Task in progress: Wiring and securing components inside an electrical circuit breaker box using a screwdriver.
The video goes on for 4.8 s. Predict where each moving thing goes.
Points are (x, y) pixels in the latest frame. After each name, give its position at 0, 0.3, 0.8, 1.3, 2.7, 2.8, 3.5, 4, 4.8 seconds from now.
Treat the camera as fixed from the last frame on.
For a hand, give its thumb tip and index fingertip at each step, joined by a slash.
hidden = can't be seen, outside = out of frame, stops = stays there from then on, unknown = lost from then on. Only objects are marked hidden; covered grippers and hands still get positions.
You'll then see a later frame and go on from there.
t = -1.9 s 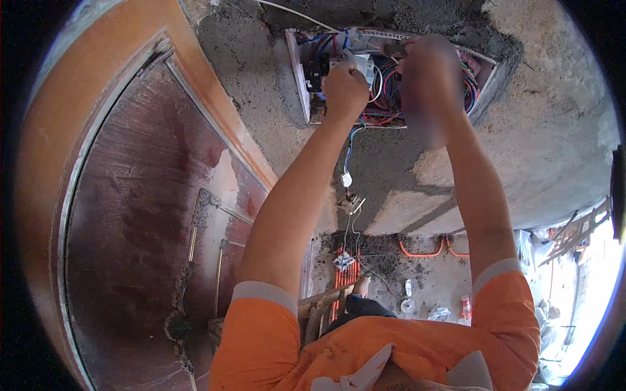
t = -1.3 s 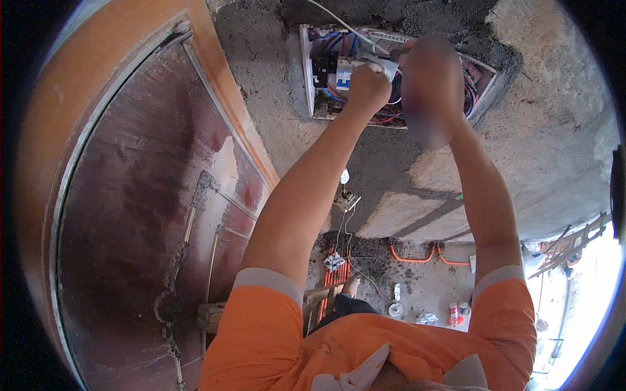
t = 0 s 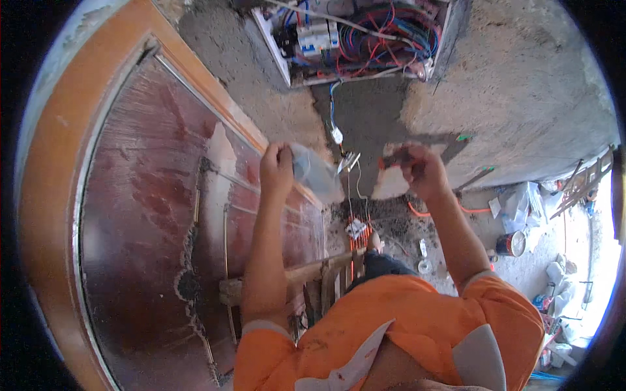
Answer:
light blue face mask: (315, 173) (325, 130) (312, 84) (319, 105) (309, 80) (319, 76) (314, 27) (318, 25) (321, 26)
screwdriver with black and orange handle: (387, 161) (393, 126) (395, 118) (396, 126) (398, 110) (395, 94) (320, 45) (342, 36) (350, 36)
left hand: (289, 147)/(291, 146) (299, 113)/(301, 112) (286, 102)/(291, 98) (292, 118)/(300, 114) (289, 83)/(294, 81) (297, 77)/(297, 78) (298, 42)/(294, 40) (305, 44)/(303, 42) (310, 47)/(305, 43)
right hand: (414, 148)/(405, 146) (420, 122)/(412, 119) (427, 117)/(423, 112) (428, 130)/(424, 123) (426, 126)/(424, 115) (425, 112)/(424, 101) (321, 67)/(324, 52) (345, 42)/(346, 33) (362, 47)/(363, 36)

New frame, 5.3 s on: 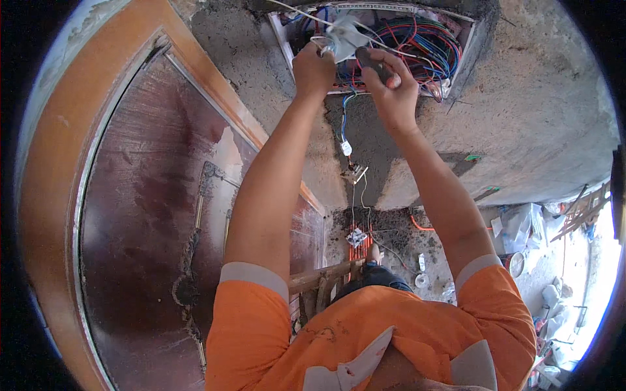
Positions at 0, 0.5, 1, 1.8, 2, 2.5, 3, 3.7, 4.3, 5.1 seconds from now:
light blue face mask: (343, 38) (342, 37) (330, 48) (321, 41) (345, 84) (282, 131) (307, 163) (320, 181) (327, 186) (322, 149)
screwdriver with black and orange handle: (364, 56) (366, 42) (366, 66) (344, 61) (396, 122) (339, 92) (294, 35) (307, 32) (301, 30) (339, 46)
left hand: (331, 53)/(325, 50) (331, 54)/(327, 53) (329, 71)/(325, 66) (327, 62)/(324, 58) (351, 118)/(348, 106) (287, 153)/(287, 149) (310, 182)/(309, 179) (323, 198)/(321, 195) (327, 203)/(328, 201) (296, 151)/(294, 145)
right hand: (368, 72)/(374, 57) (377, 52)/(379, 41) (377, 91)/(385, 73) (359, 88)/(363, 68) (407, 163)/(418, 143) (355, 140)/(359, 117) (307, 44)/(304, 30) (322, 39)/(318, 23) (313, 36)/(308, 20) (357, 68)/(359, 49)

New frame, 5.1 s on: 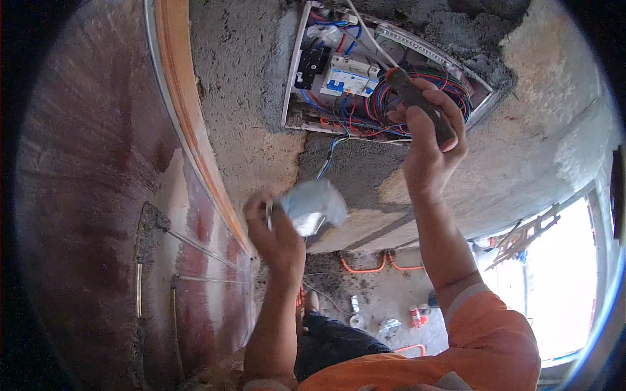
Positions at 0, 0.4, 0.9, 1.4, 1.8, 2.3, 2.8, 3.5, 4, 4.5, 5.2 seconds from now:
light blue face mask: (312, 206) (343, 85) (314, 100) (289, 184) (285, 299) (297, 332) (304, 349) (292, 337) (295, 338) (294, 334) (280, 329)
screwdriver with black and orange handle: (398, 79) (397, 77) (419, 90) (418, 101) (399, 103) (421, 173) (395, 78) (376, 40) (379, 67) (379, 76) (407, 93)
crumpled clear plastic strip: (326, 34) (326, 34) (322, 39) (316, 70) (294, 183) (291, 218) (288, 305) (276, 301) (272, 301) (268, 300) (268, 292)
left hand: (275, 205)/(270, 195) (322, 49)/(322, 55) (305, 46)/(294, 55) (277, 121)/(271, 126) (265, 246)/(259, 245) (284, 318)/(278, 314) (290, 323)/(286, 320) (274, 311)/(270, 310) (278, 313)/(273, 314) (274, 307)/(271, 310) (262, 300)/(254, 296)
right hand: (413, 114)/(424, 92) (409, 110)/(422, 93) (432, 124)/(439, 104) (430, 133)/(439, 113) (415, 129)/(422, 109) (441, 208)/(447, 180) (413, 119)/(429, 93) (401, 61)/(406, 40) (417, 99)/(419, 73) (397, 119)/(413, 98) (415, 126)/(427, 108)

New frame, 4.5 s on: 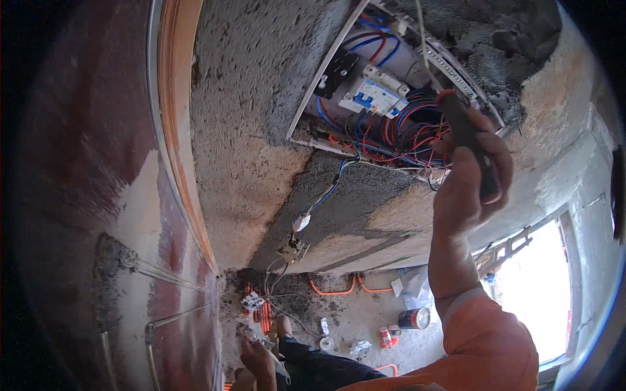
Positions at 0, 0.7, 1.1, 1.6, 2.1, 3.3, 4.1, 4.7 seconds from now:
light blue face mask: (280, 368) (270, 368) (267, 375) (265, 384) (266, 382) (273, 382) (279, 386) (277, 390)
screwdriver with black and orange handle: (449, 102) (469, 126) (439, 126) (392, 121) (384, 102) (365, 178) (358, 161) (392, 214)
crumpled clear plastic strip: (249, 332) (254, 327) (252, 339) (261, 347) (259, 343) (269, 343) (274, 349) (271, 353)
left hand: (255, 339)/(252, 342) (248, 337)/(238, 332) (247, 341)/(236, 336) (247, 350)/(233, 343) (247, 348)/(234, 342) (256, 347)/(244, 341) (262, 354)/(249, 348) (261, 358)/(248, 351)
right hand: (461, 154)/(485, 135) (473, 163)/(483, 146) (434, 169)/(449, 151) (410, 166)/(401, 132) (394, 131)/(380, 110) (373, 195)/(376, 172) (366, 180)/(361, 163) (397, 231)/(391, 236)

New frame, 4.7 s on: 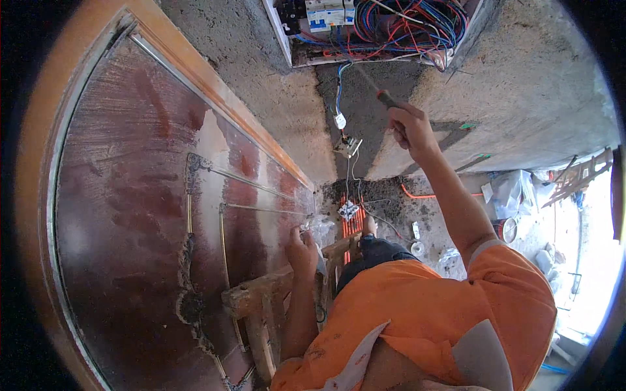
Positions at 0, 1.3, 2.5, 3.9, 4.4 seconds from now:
light blue face mask: (320, 262) (324, 266) (319, 262) (322, 241) (403, 206)
screwdriver with black and orange handle: (384, 98) (412, 92) (401, 101) (388, 213) (424, 234)
left hand: (309, 231)/(301, 227) (311, 237)/(304, 234) (306, 232)/(297, 230) (317, 209)/(311, 203) (432, 166)/(433, 159)
right hand: (392, 112)/(390, 117) (419, 103)/(416, 107) (410, 114)/(407, 124) (390, 223)/(391, 220) (419, 244)/(423, 236)

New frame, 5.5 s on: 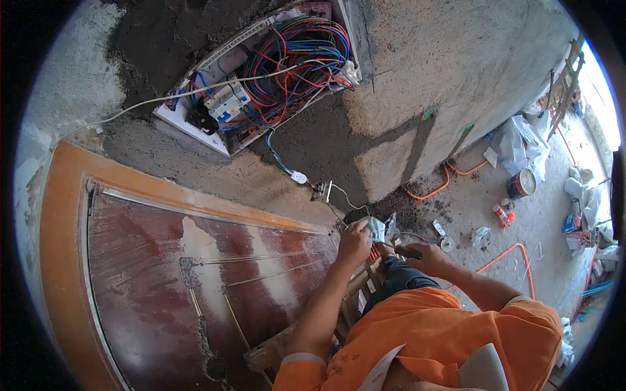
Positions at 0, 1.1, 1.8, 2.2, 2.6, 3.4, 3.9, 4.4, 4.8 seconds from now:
light blue face mask: (373, 230) (340, 260) (339, 277) (340, 275) (337, 283) (327, 288) (328, 277) (325, 277) (315, 242)
screwdriver with black and orange handle: (401, 250) (406, 36) (368, 32) (336, 33) (396, 37) (381, 259) (361, 286) (395, 238) (376, 250)
left hand: (369, 234)/(368, 226) (336, 260)/(328, 252) (335, 276)/(326, 268) (336, 277)/(325, 268) (332, 285)/(319, 279) (320, 290)/(312, 289) (321, 279)/(321, 276) (319, 278)/(314, 276) (312, 248)/(310, 247)
right hand: (410, 263)/(408, 249) (424, 54)/(418, 33) (389, 45)/(378, 28) (364, 51)/(351, 29) (409, 68)/(413, 50) (384, 270)/(385, 261) (370, 295)/(364, 286) (400, 249)/(398, 238) (384, 261)/(383, 245)

